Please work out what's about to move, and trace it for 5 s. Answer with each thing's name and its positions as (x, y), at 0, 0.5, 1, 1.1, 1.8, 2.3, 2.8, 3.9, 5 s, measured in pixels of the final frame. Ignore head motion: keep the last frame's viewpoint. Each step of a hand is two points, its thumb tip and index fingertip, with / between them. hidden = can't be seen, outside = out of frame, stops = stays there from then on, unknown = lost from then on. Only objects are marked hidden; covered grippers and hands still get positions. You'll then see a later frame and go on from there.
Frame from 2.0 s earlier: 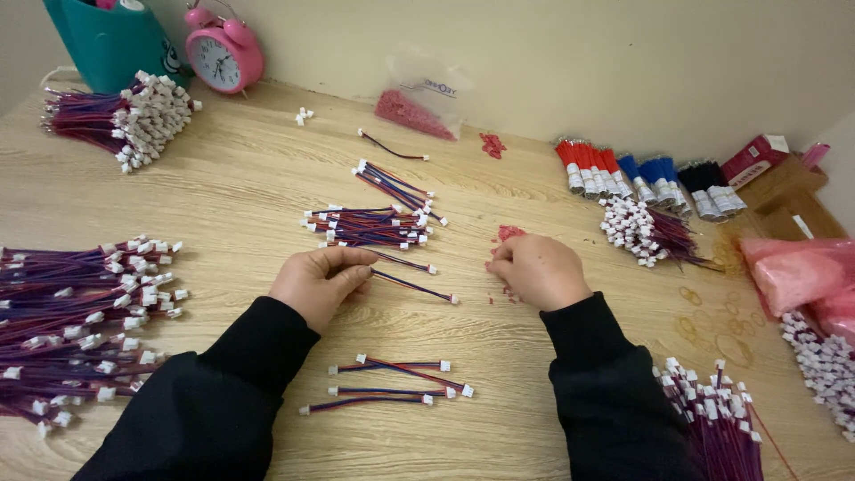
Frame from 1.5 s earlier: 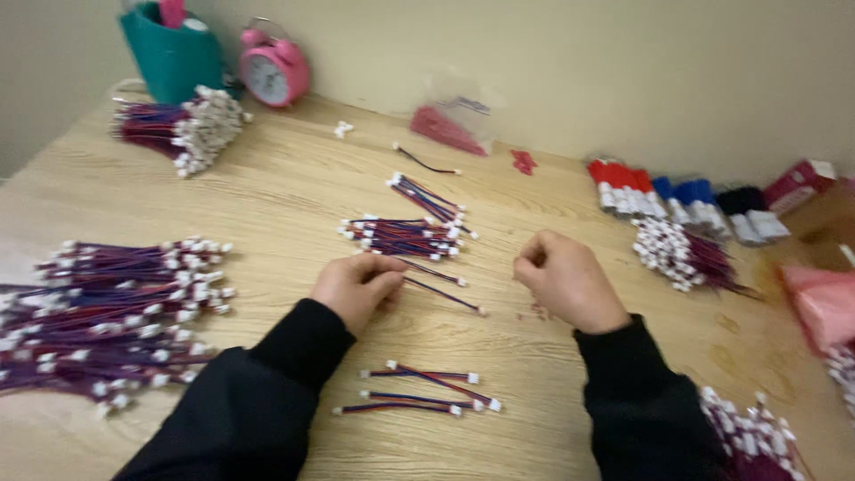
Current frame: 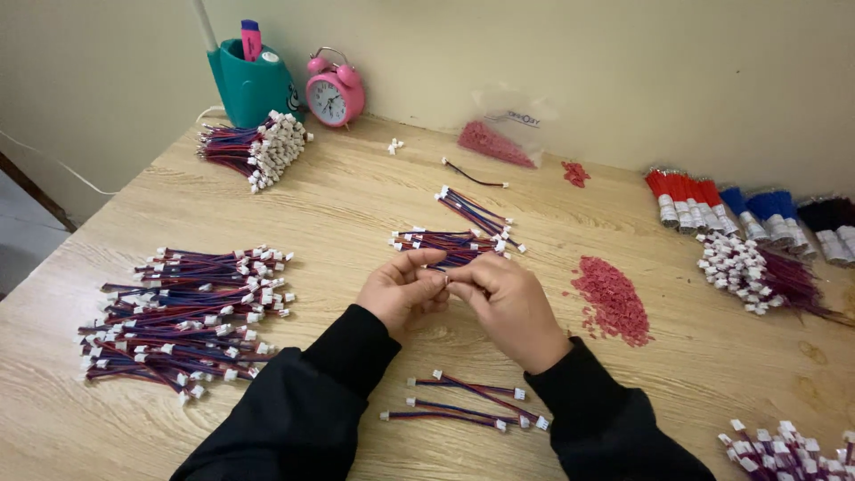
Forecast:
short red-blue cable with white connectors: (457, 277) (469, 292) (480, 391) stops
short red-blue cable with white connectors: (476, 282) (476, 282) (476, 282) (476, 282) (476, 282) (476, 282) (462, 271) (480, 300) (481, 308)
left hand: (443, 281)/(441, 257) (454, 285)/(452, 247) (416, 281)/(409, 261) (429, 277)/(419, 253) (422, 269)/(420, 262) (399, 232)/(400, 222) (413, 243)/(412, 235) (472, 286)/(473, 280) (461, 280)/(464, 280)
right hand: (449, 282)/(441, 279) (461, 292)/(451, 281) (600, 329)/(592, 312) (602, 345)/(595, 327) (564, 334)/(568, 334) (546, 290)/(541, 280) (505, 279)/(509, 280) (477, 284)/(479, 265) (466, 284)/(464, 273)

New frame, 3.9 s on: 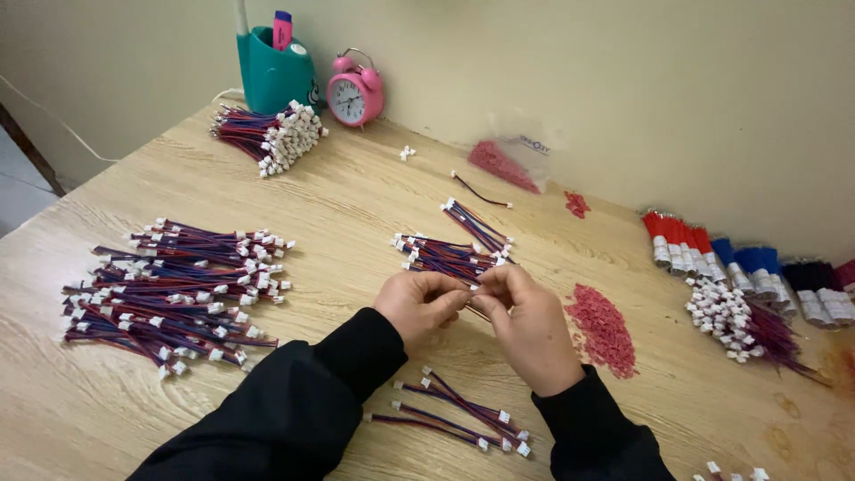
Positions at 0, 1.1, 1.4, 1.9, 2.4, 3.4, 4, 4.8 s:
short red-blue cable with white connectors: (478, 310) (477, 319) (485, 300) (479, 303) (476, 303) (478, 302) (491, 333) (481, 381)
left hand: (468, 298)/(469, 293) (458, 291)/(460, 291) (453, 283)/(452, 273) (459, 285)/(458, 291) (456, 282)/(457, 292) (454, 283)/(453, 294) (413, 252)/(414, 253) (423, 267)/(419, 261)
right hand: (475, 295)/(480, 277) (465, 294)/(464, 283) (466, 294)/(465, 287) (465, 297)/(460, 286) (465, 294)/(460, 283) (465, 294)/(458, 285) (463, 316)/(468, 333) (558, 317)/(562, 316)

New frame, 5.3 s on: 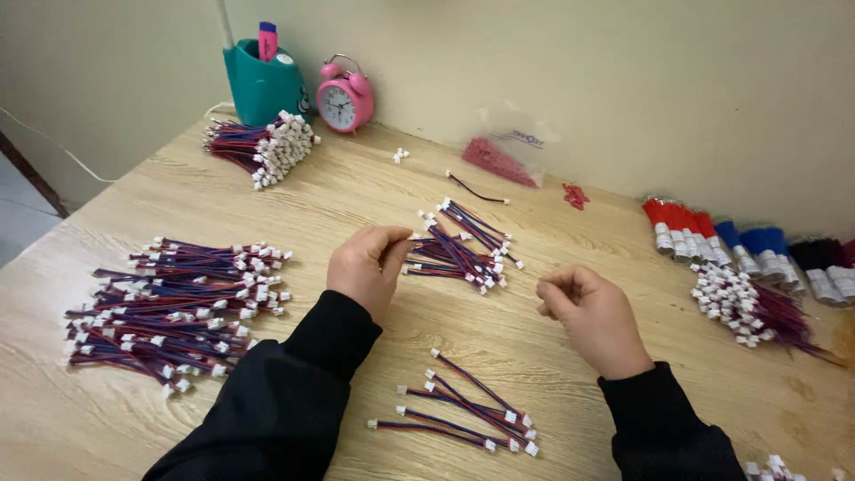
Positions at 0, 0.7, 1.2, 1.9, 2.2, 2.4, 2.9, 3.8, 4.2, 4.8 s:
short red-blue cable with white connectors: hidden hidden hidden (459, 258) (461, 260) (459, 260) (456, 260) (456, 255) (493, 297) (479, 301)
left hand: (407, 241)/(410, 231) (422, 246)/(429, 248) (424, 258)/(431, 253) (446, 262)/(450, 255) (455, 276)/(454, 266) (454, 275)/(452, 268) (450, 277)/(448, 269) (454, 281)/(451, 273) (457, 287)/(456, 273) (453, 284)/(447, 259)
right hand: (542, 289)/(543, 284) (518, 282)/(518, 277) (503, 300)/(500, 296) (480, 287)/(482, 274) (473, 290)/(472, 280) (469, 293)/(471, 283) (470, 291)/(469, 289) (472, 287)/(471, 279) (461, 293)/(462, 286) (459, 296)/(448, 281)

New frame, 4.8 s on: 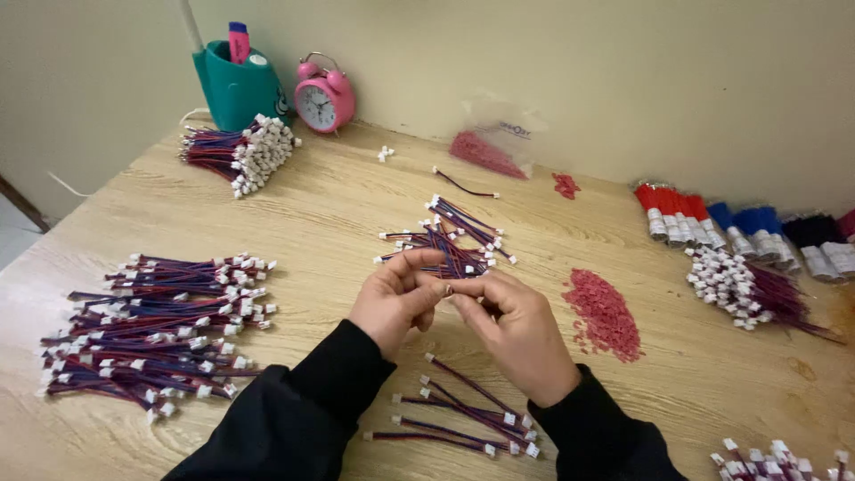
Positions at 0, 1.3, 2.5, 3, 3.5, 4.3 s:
short red-blue cable with white connectors: (474, 302) (484, 380) stops
short red-blue cable with white connectors: hidden (435, 264) (456, 287) (460, 291) stops
left hand: (446, 286)/(440, 261) (409, 271)/(416, 268) (420, 271)/(419, 267) (424, 277)/(423, 271) (426, 280)/(424, 275) (433, 277)/(437, 269)
right hand: (452, 300)/(441, 286) (455, 277)/(464, 276) (570, 302)/(560, 289) (575, 260)/(572, 258) (563, 253)/(566, 259) (447, 292)/(441, 278)

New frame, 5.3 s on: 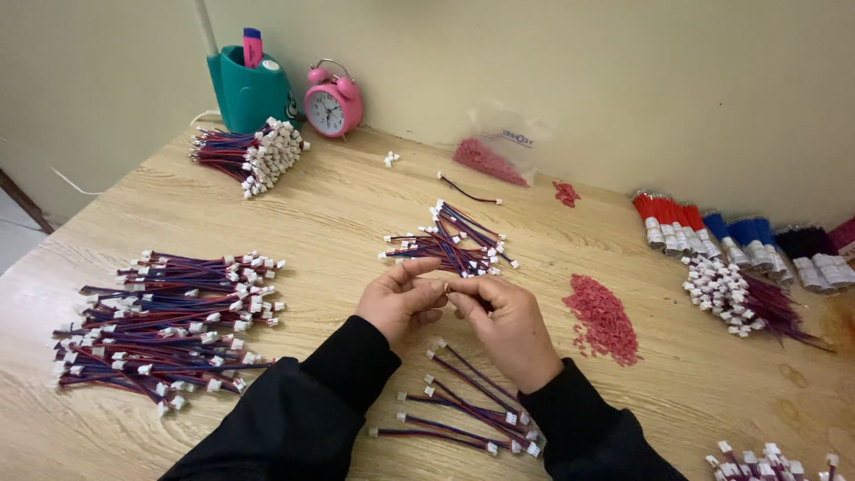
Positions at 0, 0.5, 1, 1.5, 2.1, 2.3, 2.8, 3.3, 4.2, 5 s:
short red-blue cable with white connectors: (465, 301) (468, 309) (479, 324) (450, 298) (482, 338) (483, 359) (459, 379) stops
short red-blue cable with white connectors: hidden hidden hidden hidden hidden hidden (451, 270) (476, 307) (469, 323) (468, 329)
left hand: (443, 285)/(438, 264) (448, 298)/(446, 270) (435, 290)/(436, 268) (431, 284)/(430, 258) (442, 302)/(453, 289) (454, 311)/(459, 304) (455, 320)/(462, 305) (443, 288)/(447, 294) (428, 305)/(433, 290) (429, 314)/(431, 308)
right hand: (452, 293)/(443, 285) (454, 311)/(449, 298) (474, 256)/(474, 248) (437, 290)/(433, 281) (476, 259)/(475, 252) (478, 253)/(481, 248) (469, 255)/(478, 258) (515, 314)/(516, 316) (591, 344)/(576, 340) (591, 349)/(574, 338)

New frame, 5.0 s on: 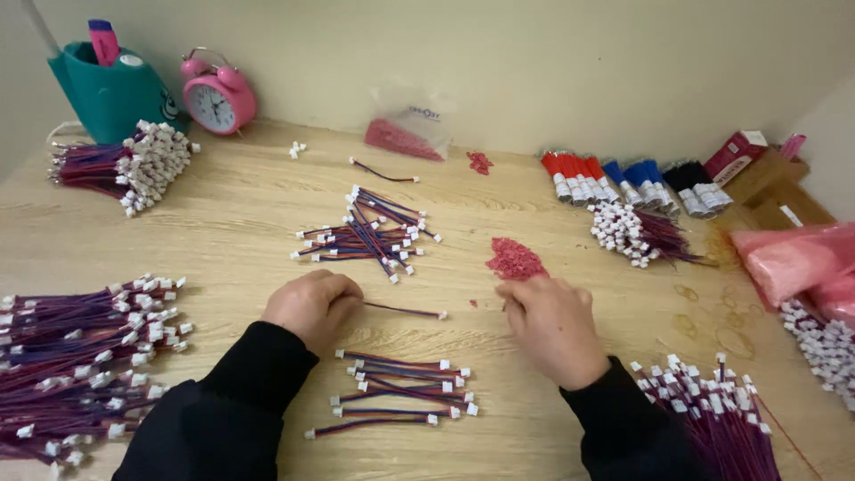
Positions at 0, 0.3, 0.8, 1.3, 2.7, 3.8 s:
short red-blue cable with white connectors: (399, 310) (392, 290) (392, 288) (385, 280) (370, 268) (358, 271)
left hand: (357, 303)/(360, 297) (352, 290)/(353, 292) (351, 293)/(356, 284) (344, 282)/(353, 272) (336, 262)/(340, 264) (331, 267)/(337, 257)
right hand: (513, 305)/(498, 298) (479, 308)/(481, 307) (473, 296)/(464, 289) (439, 294)/(449, 297) (341, 306)/(356, 308) (347, 301)/(351, 297)

